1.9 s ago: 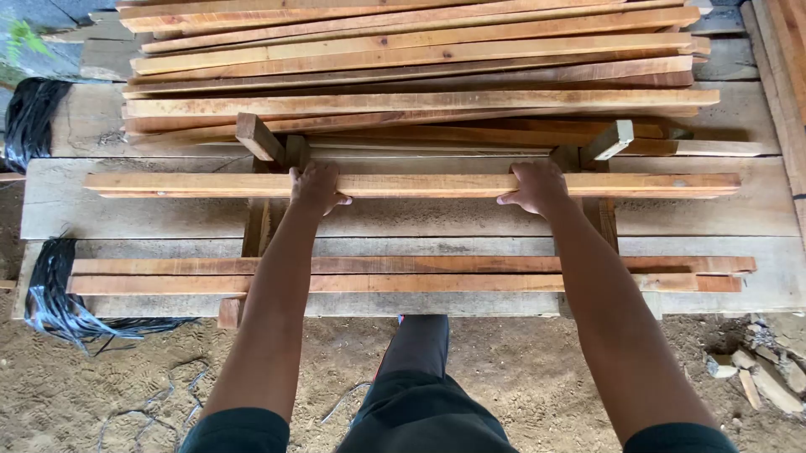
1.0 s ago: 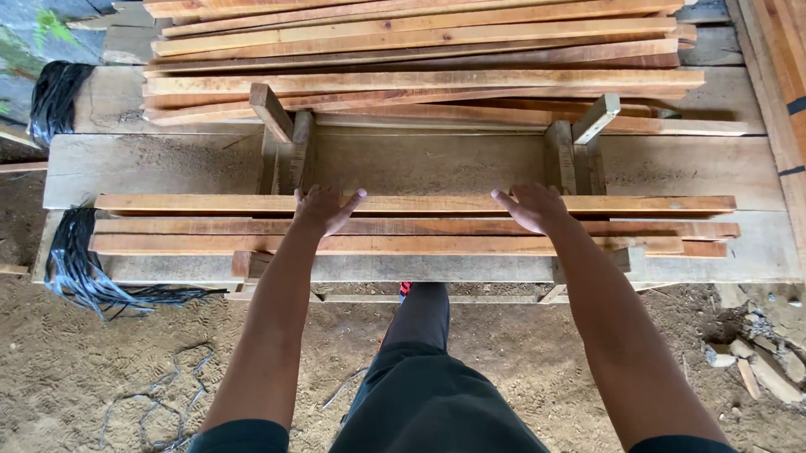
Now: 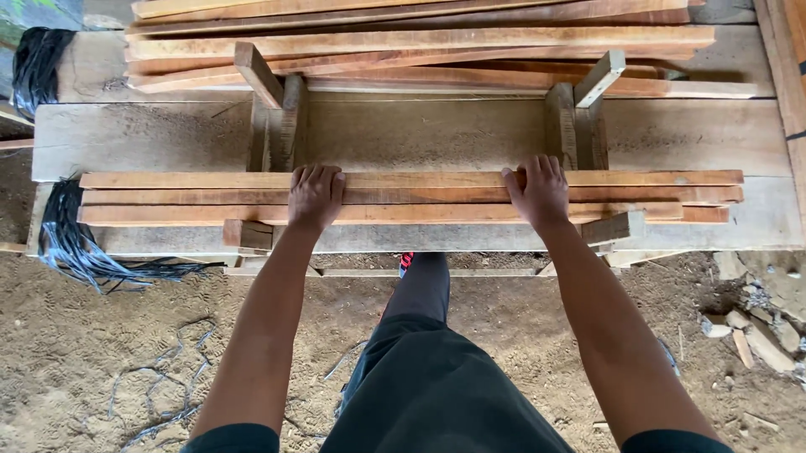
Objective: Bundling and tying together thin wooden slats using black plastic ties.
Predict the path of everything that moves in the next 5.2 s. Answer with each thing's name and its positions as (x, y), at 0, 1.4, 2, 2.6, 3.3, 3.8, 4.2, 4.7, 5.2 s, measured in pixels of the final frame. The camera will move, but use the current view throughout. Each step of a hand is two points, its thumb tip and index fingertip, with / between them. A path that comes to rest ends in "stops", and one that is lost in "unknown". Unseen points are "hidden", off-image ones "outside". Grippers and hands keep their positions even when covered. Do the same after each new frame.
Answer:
light orange wooden slats: (412, 180) (410, 184) (411, 185) (409, 181) (441, 170) (435, 175) (427, 176) (435, 175) (442, 180)
left hand: (342, 175)/(339, 173) (348, 181)/(337, 167) (346, 181)/(342, 165) (349, 177)/(344, 167) (270, 173)/(275, 162) (199, 184)/(186, 154) (208, 184)/(194, 164) (204, 186)/(195, 175) (203, 196)/(192, 181)
right hand: (506, 174)/(523, 172) (510, 185)/(525, 162) (513, 181)/(525, 158) (490, 193)/(520, 174) (367, 191)/(386, 166) (372, 191)/(386, 166) (374, 191)/(386, 172) (365, 192)/(385, 172) (337, 192)/(366, 179)

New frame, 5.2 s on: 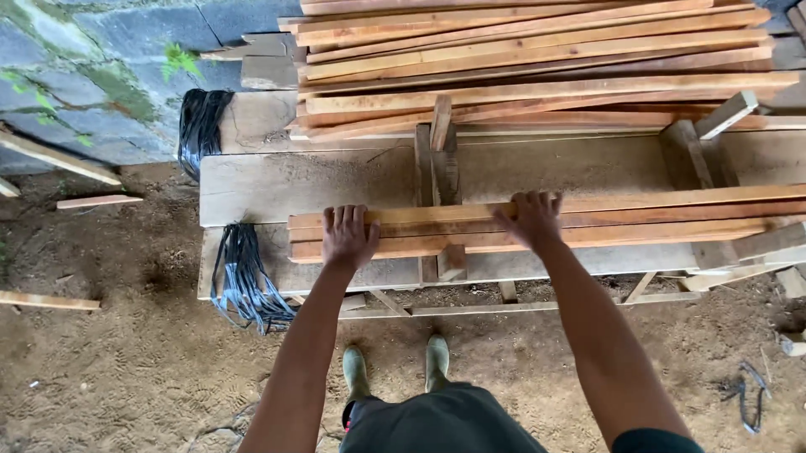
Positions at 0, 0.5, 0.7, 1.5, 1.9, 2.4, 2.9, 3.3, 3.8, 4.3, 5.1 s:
black plastic tie: hidden hidden hidden hidden hidden (220, 222) (286, 161) (387, 183) (422, 205) (482, 176) (463, 192)
left hand: (374, 225)/(363, 211) (369, 222)/(368, 203) (370, 221)/(369, 200) (275, 236)/(269, 228) (249, 257)/(247, 261) (206, 208)/(225, 213) (284, 178)/(298, 183) (361, 205)/(366, 218) (393, 185)/(409, 192) (384, 174)/(400, 187) (385, 166)/(405, 172)
right hand: (495, 215)/(516, 203) (398, 219)/(420, 210) (376, 219)/(403, 211) (390, 219)/(407, 211) (392, 219)/(407, 210) (391, 214)/(408, 206) (368, 213)/(370, 210) (377, 189)/(366, 204) (437, 216)/(437, 230) (496, 196)/(498, 205) (515, 213)/(513, 223)

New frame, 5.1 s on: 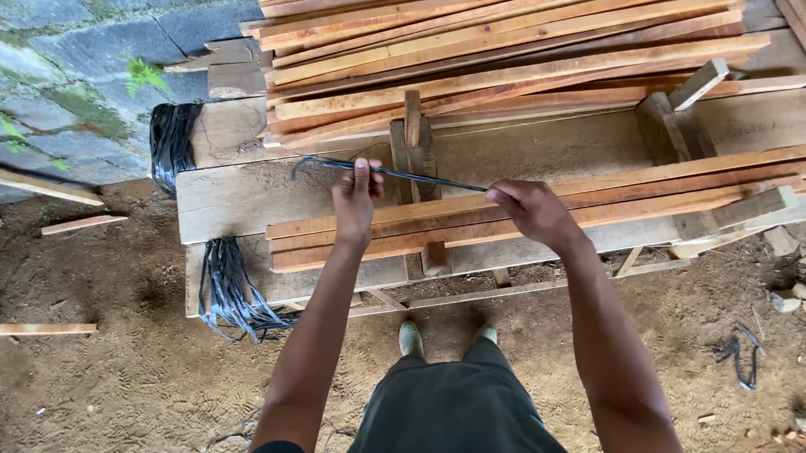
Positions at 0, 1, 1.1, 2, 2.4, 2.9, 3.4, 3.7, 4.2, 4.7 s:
black plastic tie: (441, 181) (528, 145) (543, 141) (548, 138) (539, 121) (522, 159) (496, 173) (498, 176) (491, 179) (492, 177)
left hand: (358, 162)/(380, 166) (492, 133)/(503, 138) (527, 131)/(535, 142) (487, 127)/(494, 128) (507, 137)/(470, 137) (507, 190)/(491, 178) (507, 204)/(514, 192) (503, 268)/(507, 266) (515, 232)/(509, 231) (505, 239)/(500, 229)
right hand: (494, 198)/(494, 209) (619, 148)/(618, 137) (607, 140)/(599, 122) (606, 150)/(601, 153) (570, 134)/(568, 129) (540, 162)/(541, 163) (506, 172)/(512, 179) (508, 173)/(512, 183) (510, 179)/(509, 187) (511, 169)/(521, 180)

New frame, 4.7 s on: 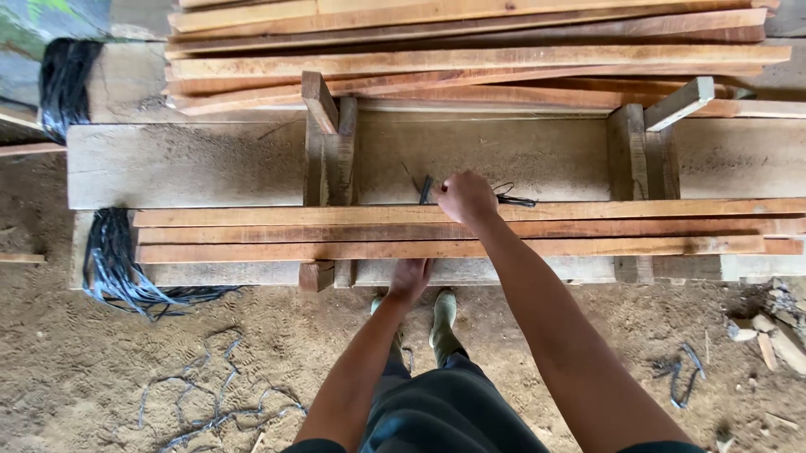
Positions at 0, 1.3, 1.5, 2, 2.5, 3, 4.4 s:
black plastic tie: (426, 191) (455, 233) (447, 231) (397, 265) (402, 266) (411, 236) (397, 237)
left hand: (436, 258)/(431, 247) (383, 288)/(394, 288) (375, 287)/(384, 289) (395, 243)/(409, 241) (387, 212)/(406, 203) (421, 241)/(413, 217) (396, 192)/(386, 213)
right hand: (439, 192)/(450, 205) (465, 259)/(451, 254) (452, 260)/(441, 249) (405, 272)/(405, 246) (404, 247)/(417, 260) (404, 208)/(411, 231) (406, 179)/(419, 208)

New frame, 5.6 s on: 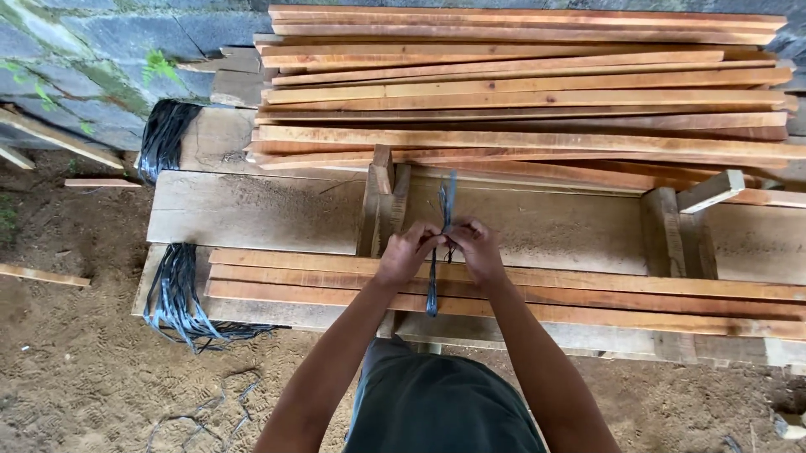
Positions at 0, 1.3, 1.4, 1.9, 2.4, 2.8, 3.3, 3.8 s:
left hand: (440, 237)/(435, 231) (438, 244)/(441, 250) (436, 241)/(440, 247) (437, 242)/(435, 245) (438, 242)/(438, 248) (444, 243)/(448, 257) (437, 247)/(441, 258) (436, 246)/(441, 261)
right hand: (451, 231)/(451, 223) (449, 229)/(445, 232) (447, 237)/(447, 234) (442, 234)/(444, 229) (441, 243)/(448, 255) (447, 229)/(447, 238) (451, 249)/(452, 247) (449, 249)/(444, 245)

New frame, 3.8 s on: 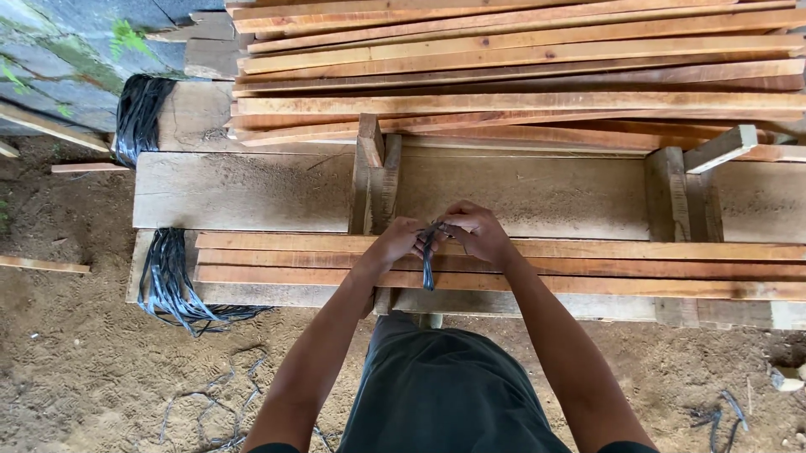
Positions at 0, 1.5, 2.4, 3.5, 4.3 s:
left hand: (432, 225)/(438, 240) (439, 213)/(439, 220) (409, 227)/(402, 233) (413, 223)/(415, 226) (425, 214)/(423, 222)
right hand: (445, 228)/(439, 224) (450, 211)/(459, 215) (427, 221)/(434, 222) (429, 196)/(436, 200) (431, 212)/(425, 204)

